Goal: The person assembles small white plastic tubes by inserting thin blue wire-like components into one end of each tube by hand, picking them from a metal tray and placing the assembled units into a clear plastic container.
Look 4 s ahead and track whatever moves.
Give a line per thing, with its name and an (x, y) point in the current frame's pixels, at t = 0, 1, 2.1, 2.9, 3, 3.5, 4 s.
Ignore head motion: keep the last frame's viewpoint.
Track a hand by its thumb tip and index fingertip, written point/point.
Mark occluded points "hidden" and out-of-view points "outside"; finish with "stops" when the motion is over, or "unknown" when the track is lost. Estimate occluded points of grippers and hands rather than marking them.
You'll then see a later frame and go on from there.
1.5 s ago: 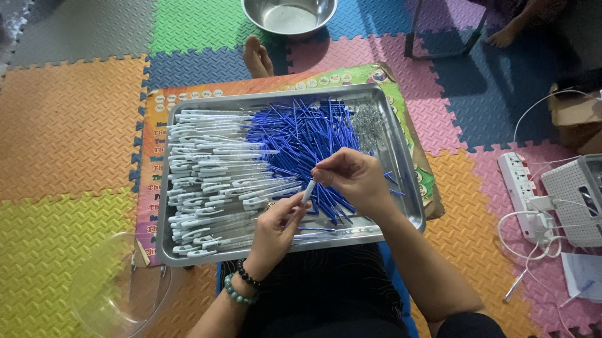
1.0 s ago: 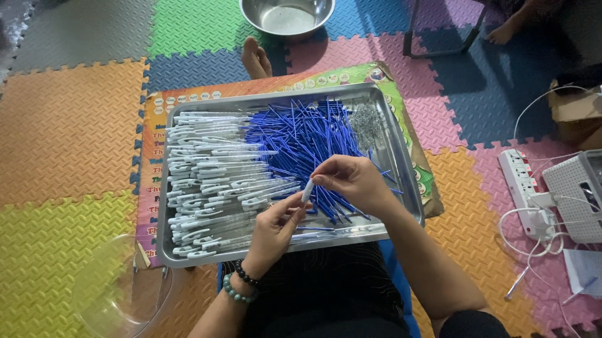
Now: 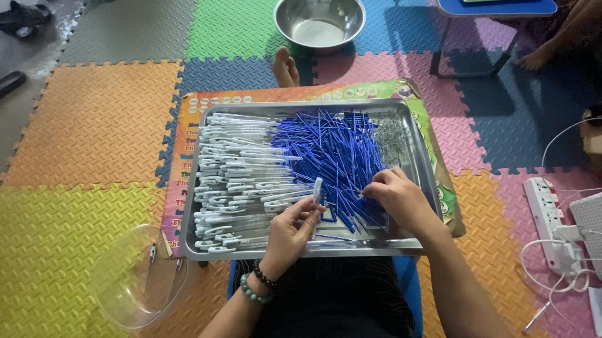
thin blue pen refill: (357, 197) (359, 162) hidden (348, 183) (348, 183) (338, 178) (336, 180)
right hand: (369, 195)/(368, 195) (366, 145)/(377, 125) (380, 210)/(382, 207) (361, 179)/(356, 175) (360, 179)/(355, 176) (344, 177)/(341, 167) (343, 175)/(338, 166)

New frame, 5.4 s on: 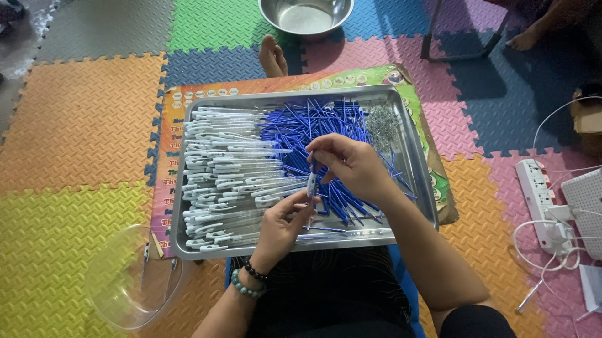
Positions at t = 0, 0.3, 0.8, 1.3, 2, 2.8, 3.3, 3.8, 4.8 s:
white and clear pen tube: (310, 197) (309, 195) (308, 192) (311, 193) (267, 214) (198, 246) (155, 266) stops
thin blue pen refill: (312, 172) (309, 187) (308, 193) (310, 195) (266, 215) (196, 248) (152, 268) (152, 268) hidden
left hand: (313, 210)/(314, 188) (311, 208)/(312, 187) (308, 206)/(311, 188) (309, 208)/(313, 189) (275, 209)/(277, 195) (115, 255)/(103, 246) (291, 212)/(301, 204) (304, 215)/(303, 209) (258, 252)/(271, 246)
right hand: (318, 154)/(310, 149) (314, 161)/(310, 156) (322, 169)/(318, 168) (324, 171)/(319, 169) (350, 154)/(350, 145) (378, 173)/(380, 166) (373, 164)/(378, 163) (374, 150)/(377, 146) (444, 162)/(441, 166)

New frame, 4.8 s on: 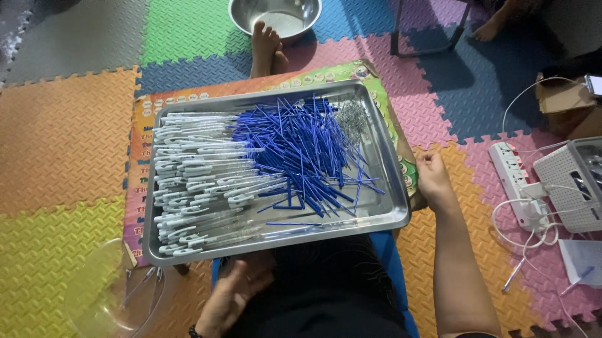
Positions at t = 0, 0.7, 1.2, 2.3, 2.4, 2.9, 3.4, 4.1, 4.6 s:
white and clear pen tube: hidden hidden hidden (295, 200) (303, 206) (311, 218) (309, 222) (310, 220) (315, 223)
metal tray of pen parts: (276, 169) (287, 202) stops
colorful lap table: (270, 161) (281, 190) stops
left hand: (243, 261)/(258, 254) (222, 280)/(213, 264) (237, 295)/(245, 284) (293, 197)/(299, 171) (303, 203)/(305, 175) (316, 216)/(315, 186) (312, 214)/(311, 181) (311, 211)/(313, 185) (319, 218)/(322, 191)
right hand: (420, 158)/(418, 162) (443, 191)/(442, 195) (429, 184)/(430, 184) (323, 163)/(323, 155) (318, 159)/(316, 155) (319, 179)/(318, 178) (344, 150)/(339, 145) (347, 135)/(353, 117) (337, 145)/(340, 128)

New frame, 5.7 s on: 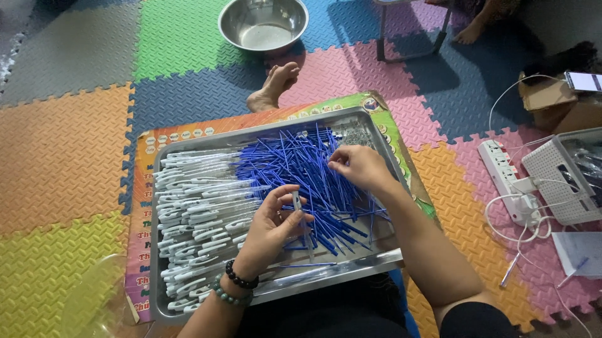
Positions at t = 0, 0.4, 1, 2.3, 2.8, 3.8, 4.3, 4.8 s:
white and clear pen tube: (302, 222) (300, 220) (294, 212) (304, 221) (304, 221) (304, 212) stops
thin blue pen refill: hidden hidden (327, 178) (308, 184) (308, 191) (308, 188) (306, 192) (305, 193)
left hand: (301, 214)/(297, 184) (298, 210)/(295, 182) (290, 203)/(287, 176) (309, 219)/(308, 193) (308, 218)/(309, 195) (310, 226)/(312, 194) (312, 219)/(313, 199) (312, 217)/(313, 199)
right hand: (330, 166)/(330, 163) (325, 173)/(326, 167) (328, 173)/(331, 170) (307, 179)/(308, 163) (309, 173)/(308, 171) (312, 166)/(307, 164) (310, 176)/(303, 173) (308, 177)/(303, 172)

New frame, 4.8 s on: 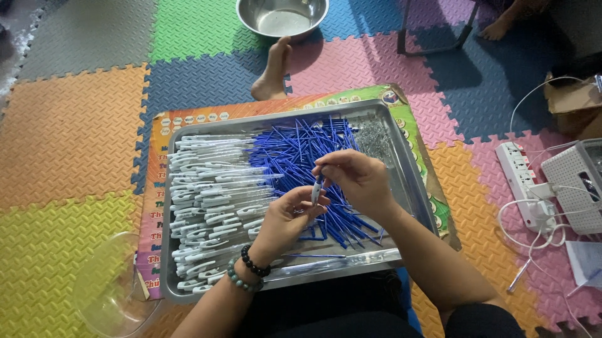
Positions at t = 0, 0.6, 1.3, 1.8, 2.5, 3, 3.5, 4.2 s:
white and clear pen tube: (314, 202) (315, 203) (314, 204) (317, 207) (316, 210) (315, 205) (78, 270) hidden
thin blue pen refill: (319, 183) (320, 185) (314, 204) (316, 210) (315, 214) (314, 209) (77, 272) hidden
left hand: (323, 209)/(325, 190) (322, 208)/(326, 190) (321, 209)/(324, 186) (324, 215)/(327, 191) (325, 215)/(327, 195) (322, 215)/(323, 192) (90, 283)/(81, 273) (208, 203)/(218, 184)
right hand: (323, 167)/(318, 162) (327, 166)/(321, 161) (325, 170)/(323, 165) (325, 167)/(321, 168) (320, 171)/(320, 175) (324, 167)/(319, 166) (335, 166)/(335, 166) (326, 174)/(328, 173)

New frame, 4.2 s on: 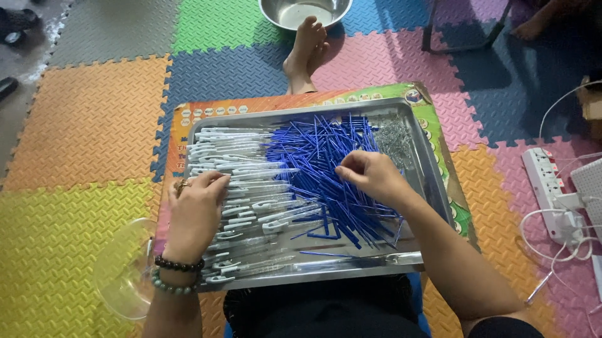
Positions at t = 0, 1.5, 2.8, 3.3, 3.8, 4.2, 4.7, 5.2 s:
left hand: (219, 196)/(230, 178) (338, 196)/(340, 177) (331, 188)/(329, 166) (333, 190)/(334, 169) (334, 193)/(335, 172) (334, 194)/(336, 173) (335, 194)/(337, 174) (338, 199)/(341, 177)
right hand: (338, 174)/(340, 173) (364, 138)/(364, 123) (378, 154)/(380, 151) (368, 141)/(368, 138) (380, 150)/(376, 128) (380, 150)/(373, 125) (364, 155)/(363, 128) (340, 175)/(340, 161)

